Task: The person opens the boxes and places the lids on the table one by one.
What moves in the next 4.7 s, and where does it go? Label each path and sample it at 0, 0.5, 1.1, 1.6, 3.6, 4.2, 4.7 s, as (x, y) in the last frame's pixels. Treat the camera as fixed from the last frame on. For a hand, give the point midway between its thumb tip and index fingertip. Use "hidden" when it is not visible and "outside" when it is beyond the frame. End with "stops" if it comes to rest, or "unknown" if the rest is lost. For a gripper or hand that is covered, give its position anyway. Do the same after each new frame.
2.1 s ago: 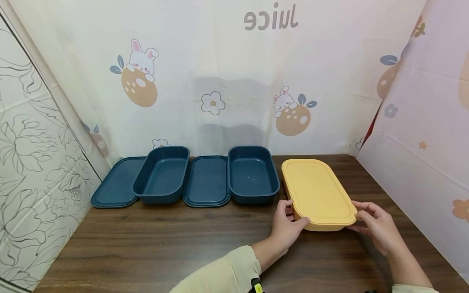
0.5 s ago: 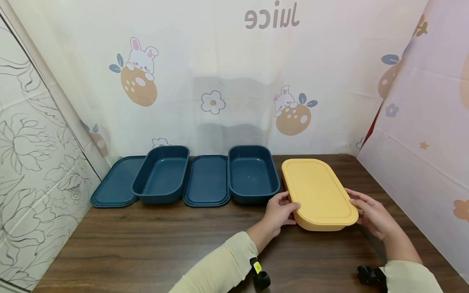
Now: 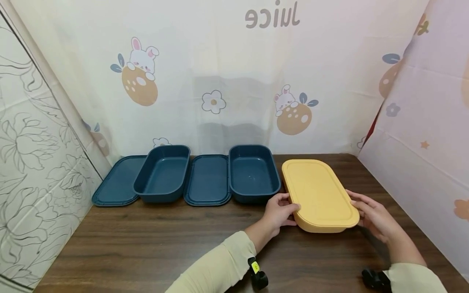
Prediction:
yellow lid: (319, 193) (318, 195) (318, 199) (319, 202) (320, 205) stops
yellow box: (323, 230) (322, 233) (323, 237) (324, 241) (326, 245) stops
left hand: (305, 201) (303, 205) (303, 209) (303, 213) (303, 216) (306, 219) (314, 217)
right hand: (357, 198) (356, 200) (357, 204) (359, 208) (365, 221) (359, 229) (359, 229)

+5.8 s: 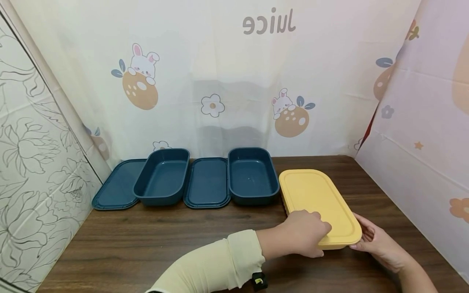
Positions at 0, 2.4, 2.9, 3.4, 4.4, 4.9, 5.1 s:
yellow lid: (319, 203) (322, 201) (323, 200) (322, 199) stops
left hand: (333, 249) (327, 243) (324, 239) (324, 239) (322, 238) stops

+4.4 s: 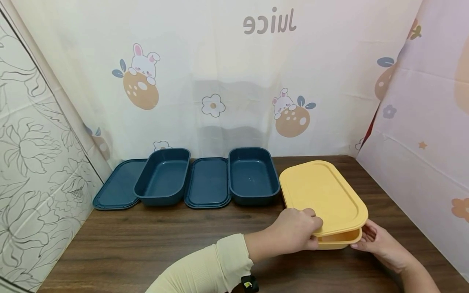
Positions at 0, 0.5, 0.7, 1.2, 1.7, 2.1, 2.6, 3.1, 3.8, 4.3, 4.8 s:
yellow lid: (323, 197) (324, 196) (324, 195) (326, 195) (327, 194) (326, 192) (321, 188) (318, 187) (313, 186) (307, 184) (300, 180)
yellow box: (334, 240) (335, 238) (335, 238) (336, 238) (338, 237) (338, 236) (338, 232) (338, 230) (335, 224) (331, 218) (325, 212)
left hand: (323, 238) (322, 237) (323, 236) (326, 236) (326, 234) (325, 231) (324, 228) (320, 229) (315, 227) (310, 223) (304, 219)

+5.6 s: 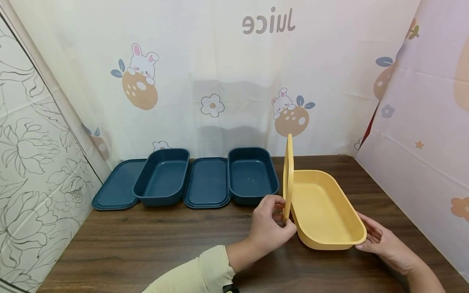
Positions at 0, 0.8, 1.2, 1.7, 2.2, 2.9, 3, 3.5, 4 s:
yellow lid: (289, 177) (277, 177) (279, 179) (276, 174) (271, 171) (273, 169) (273, 168) (279, 171) (287, 173)
left hand: (296, 214) (288, 209) (290, 210) (290, 203) (285, 199) (286, 196) stops
right hand: (364, 229) (366, 229) (369, 229) (367, 226) (367, 222) (364, 220) stops

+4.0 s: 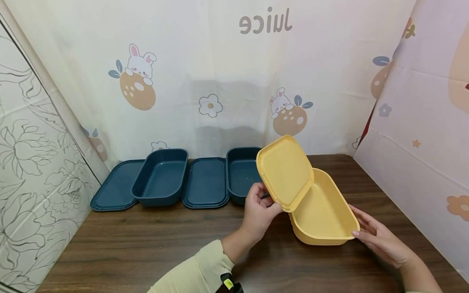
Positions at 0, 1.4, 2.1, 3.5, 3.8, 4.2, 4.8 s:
yellow lid: (285, 173) (296, 173) (310, 175) (324, 170) (328, 169) (333, 171) (334, 175)
left hand: (286, 196) (288, 190) (300, 187) (330, 177) (336, 177) (345, 178) (344, 178)
right hand: (359, 219) (361, 220) (371, 220) (387, 221) (390, 219) (397, 218) (400, 218)

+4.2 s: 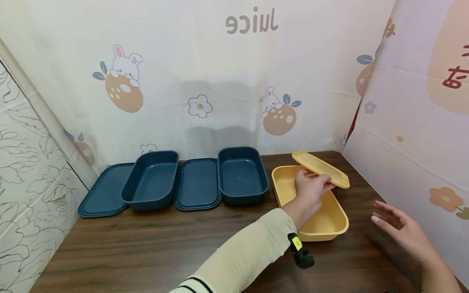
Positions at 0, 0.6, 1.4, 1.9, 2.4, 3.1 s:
yellow lid: (321, 168) (323, 172) (324, 171) (335, 171) (340, 172) (348, 176)
left hand: (333, 174) (332, 174) (314, 167) (321, 165) (327, 168) (342, 173)
right hand: (382, 211) (386, 211) (387, 211) (389, 213) (393, 213) (401, 212)

